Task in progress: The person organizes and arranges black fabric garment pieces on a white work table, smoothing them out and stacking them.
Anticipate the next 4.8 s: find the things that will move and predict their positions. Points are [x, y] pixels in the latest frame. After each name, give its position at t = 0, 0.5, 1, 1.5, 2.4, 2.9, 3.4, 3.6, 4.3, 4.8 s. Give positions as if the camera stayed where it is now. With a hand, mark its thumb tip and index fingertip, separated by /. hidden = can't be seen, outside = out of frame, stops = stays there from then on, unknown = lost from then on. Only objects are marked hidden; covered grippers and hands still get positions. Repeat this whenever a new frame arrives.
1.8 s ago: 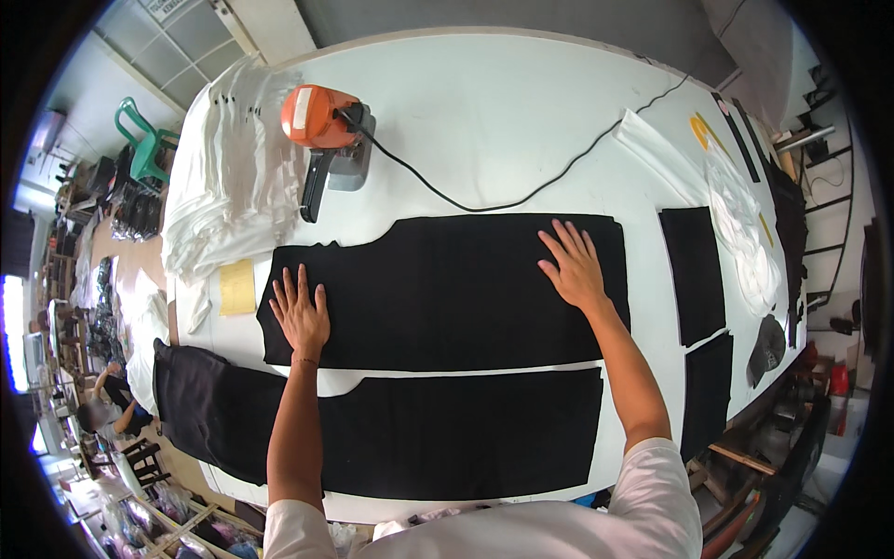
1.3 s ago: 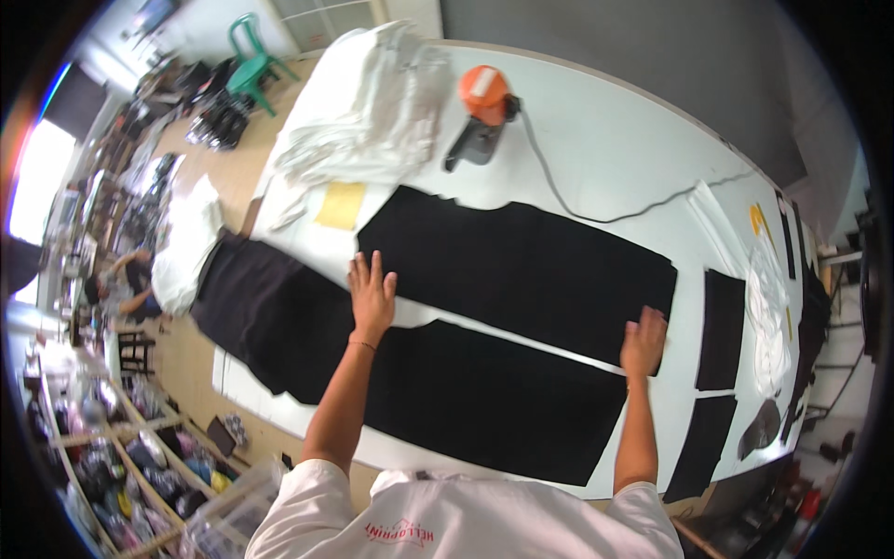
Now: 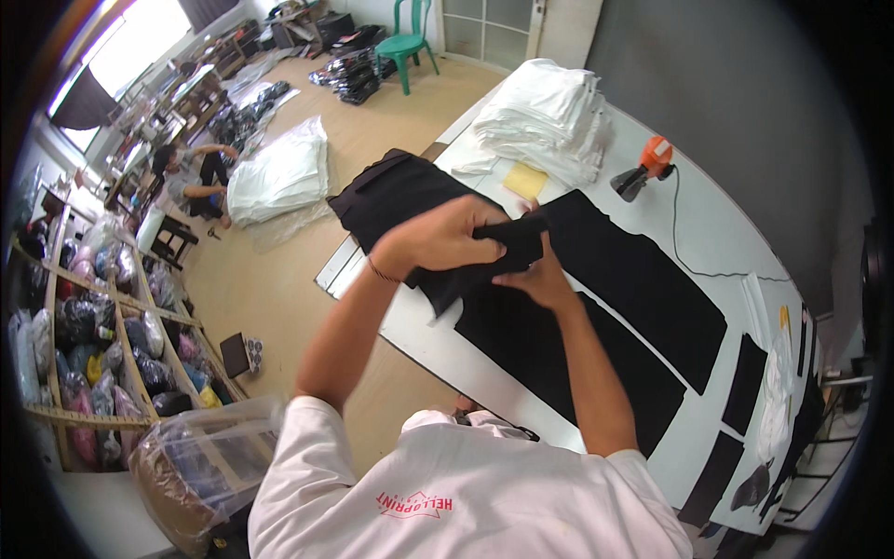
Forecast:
black garment panel: [454, 245] [388, 108] [673, 270] [609, 364] [592, 344] [571, 359] [574, 361] [566, 361] [602, 372] [621, 397]
left hand: [495, 253]/[502, 250] outside [533, 105]/[537, 103] [499, 292]/[506, 298] [486, 275]/[481, 260] [465, 304]/[457, 288] [458, 306]/[452, 297] [452, 309]/[449, 304] [568, 318]/[565, 297] [593, 392]/[596, 372]
right hand: [494, 275]/[515, 212] [524, 341]/[514, 294] [749, 408]/[756, 396] [659, 457]/[667, 442] [679, 459]/[684, 445] [652, 459]/[659, 454] [634, 467]/[644, 461] [631, 468]/[640, 462] [654, 435]/[651, 430] [644, 426]/[639, 421]

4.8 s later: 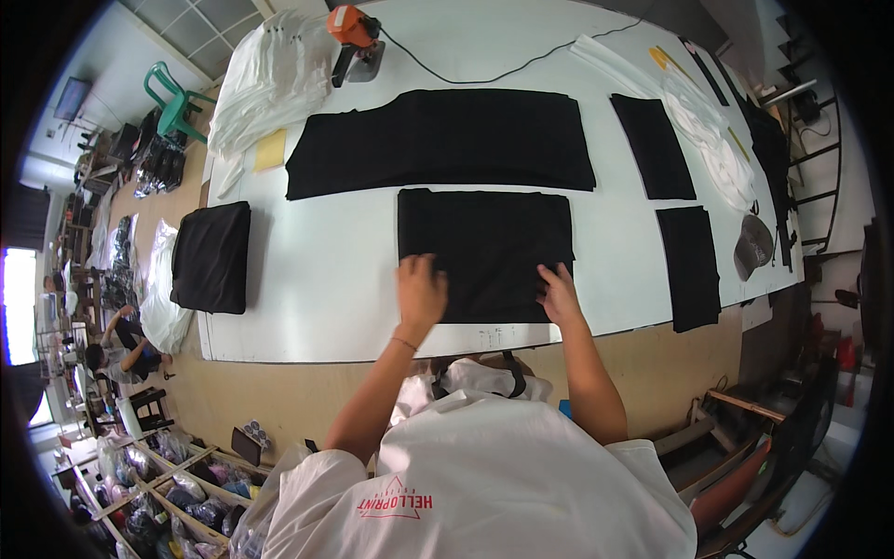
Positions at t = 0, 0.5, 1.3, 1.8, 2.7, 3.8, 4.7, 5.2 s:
black garment panel: [444, 141] [444, 141] [444, 141] [444, 141] [444, 141] [450, 160] [464, 199] [489, 219]
black garment panel: [486, 256] [492, 255] [491, 257] [531, 250] [672, 215] [655, 146] stops
left hand: [445, 275]/[433, 255] [421, 273]/[401, 263] [427, 273]/[417, 265] [526, 277]/[511, 249] [590, 214]/[590, 199] [330, 186]/[323, 198] [489, 201]/[470, 163] [417, 245]/[395, 224]
right hand: [545, 263]/[546, 258] [554, 282]/[574, 276] [560, 282]/[575, 267] [554, 269]/[558, 264] [695, 207]/[692, 177] [582, 192]/[588, 194] [577, 229]/[556, 229] [561, 240]/[558, 236]

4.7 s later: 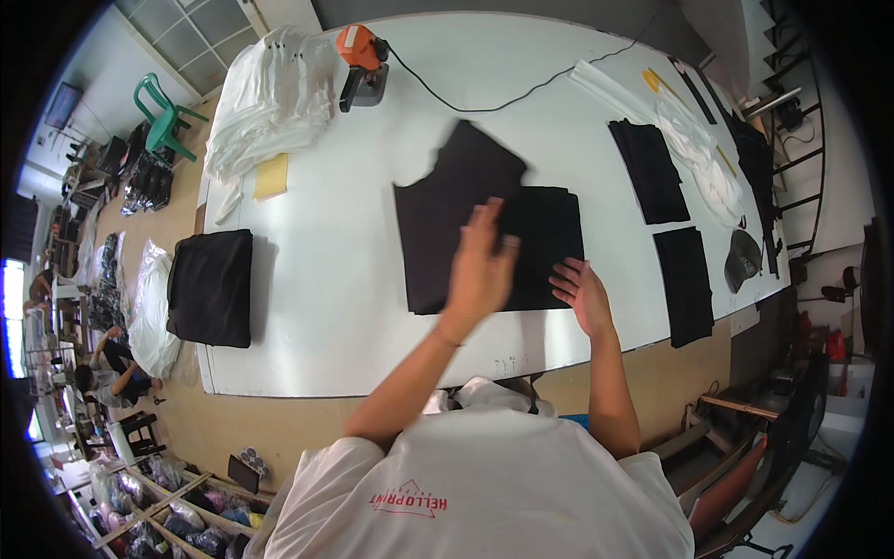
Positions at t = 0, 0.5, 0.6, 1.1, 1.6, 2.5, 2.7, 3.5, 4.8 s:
black garment panel: [475, 231] [500, 248] [513, 249] [537, 249] [553, 245] [565, 242] [600, 250] [692, 277] [671, 284]
left hand: [513, 240]/[494, 201] [428, 276]/[406, 255] [439, 276]/[420, 254] [509, 252]/[493, 218] [546, 284]/[530, 255] [519, 252]/[495, 236] [586, 258]/[559, 241] [543, 346]/[530, 337] [262, 304]/[234, 285]
right hand: [587, 260]/[565, 260] [567, 269]/[562, 264] [581, 281]/[590, 271] [588, 264]/[583, 259] [577, 256]/[576, 244] [532, 284]/[554, 252] [565, 292]/[579, 269] [664, 305]/[681, 288] [421, 296]/[428, 270]

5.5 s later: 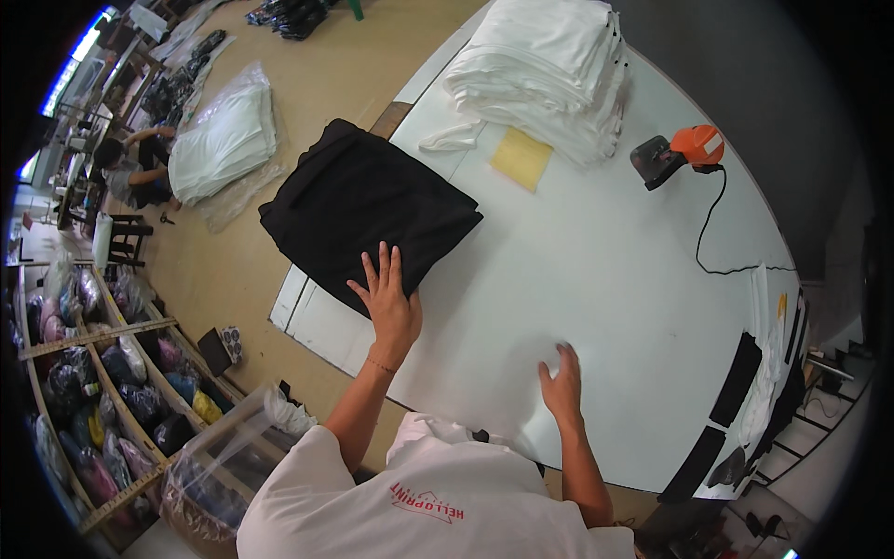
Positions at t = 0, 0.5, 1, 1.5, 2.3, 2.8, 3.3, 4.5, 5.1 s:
large rectangular black fabric sheet: [370, 212] [367, 215] [327, 285] [358, 272] [270, 290] [618, 361] [571, 340] [580, 344] [571, 331]
small black sleeve piece: hidden hidden hidden hidden hidden [706, 389] [641, 379] stops
left hand: [409, 293]/[394, 249] [417, 311]/[393, 268] [276, 404]/[296, 371] [312, 395]/[313, 378] [144, 461]/[130, 431] [495, 321]/[521, 280] [471, 361]/[474, 340] [495, 372]/[505, 355] [467, 345]/[470, 324]
right hand: [543, 365]/[561, 346] [432, 247]/[431, 239] [359, 403]/[331, 394] [430, 241]/[446, 243] [564, 255]/[550, 248] [731, 436]/[743, 420] [605, 442]/[605, 442] [533, 435]/[572, 402] [561, 425]/[585, 407]

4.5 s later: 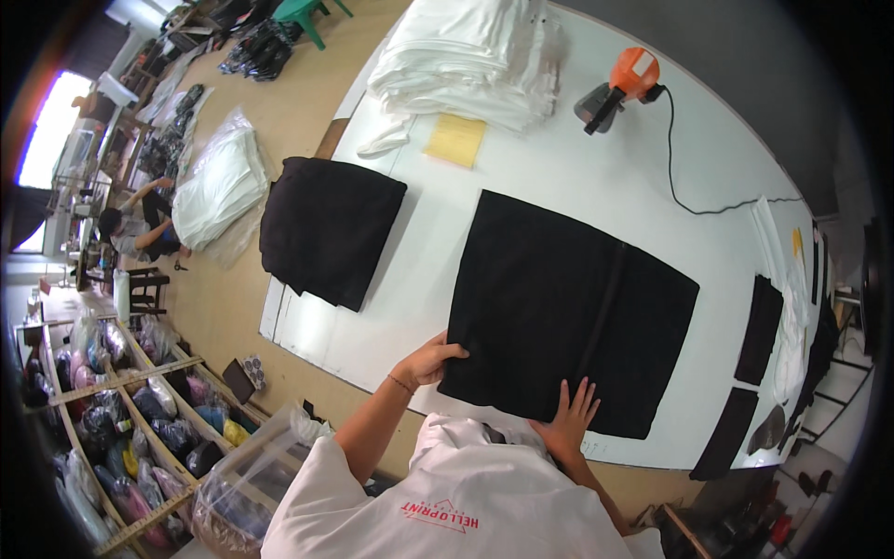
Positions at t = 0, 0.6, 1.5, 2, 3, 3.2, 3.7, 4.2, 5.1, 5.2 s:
large rectangular black fabric sheet: [559, 314] [556, 306] [548, 308] [633, 336] [563, 309] [561, 312] [566, 322] [578, 334] [564, 349] [564, 349]
small black sleeve piece: [643, 340] [643, 340] [755, 194] [701, 194] stops
left hand: [464, 353]/[477, 336] [437, 331]/[441, 311] [402, 357]/[407, 351] [562, 337]/[563, 317] [447, 322]/[442, 311] [440, 329]/[432, 320] [562, 310]/[576, 285] [524, 354]/[520, 335] [511, 395]/[511, 385] [515, 339]/[516, 329]
right hand: [530, 419]/[565, 379] [558, 405]/[581, 383] [802, 183]/[802, 174] [551, 347]/[569, 342] [632, 416]/[627, 410] [633, 418]/[628, 414] [602, 330]/[608, 307] [632, 370]/[631, 351] [613, 402]/[616, 392] [638, 360]/[644, 349]

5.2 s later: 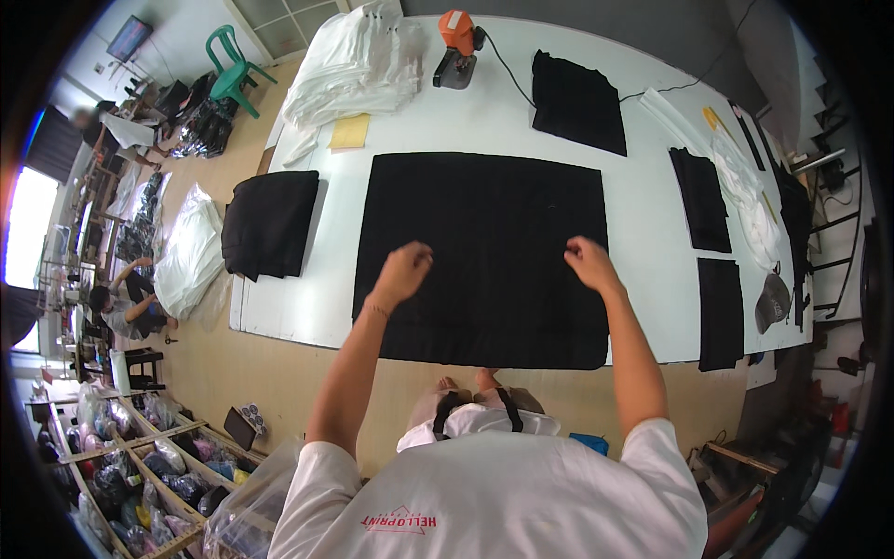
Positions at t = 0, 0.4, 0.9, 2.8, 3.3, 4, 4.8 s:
large rectangular black fabric sheet: [483, 260] [488, 258] [482, 248] [467, 222] [465, 221] [475, 243] [477, 241]
small black sleeve piece: [577, 103] [577, 103] [577, 103] [577, 103] [577, 103] [577, 103] [570, 84]
left hand: [428, 259]/[429, 252] [399, 202]/[395, 187] [395, 193]/[391, 195] [429, 210]/[425, 182] [429, 210]/[425, 181] [390, 190]/[384, 192] [420, 207]/[408, 187]
right hand: [566, 253]/[570, 244] [574, 211]/[582, 196] [595, 213]/[600, 209] [432, 198]/[434, 194] [432, 195]/[432, 192] [469, 215]/[467, 214] [595, 105]/[599, 99]

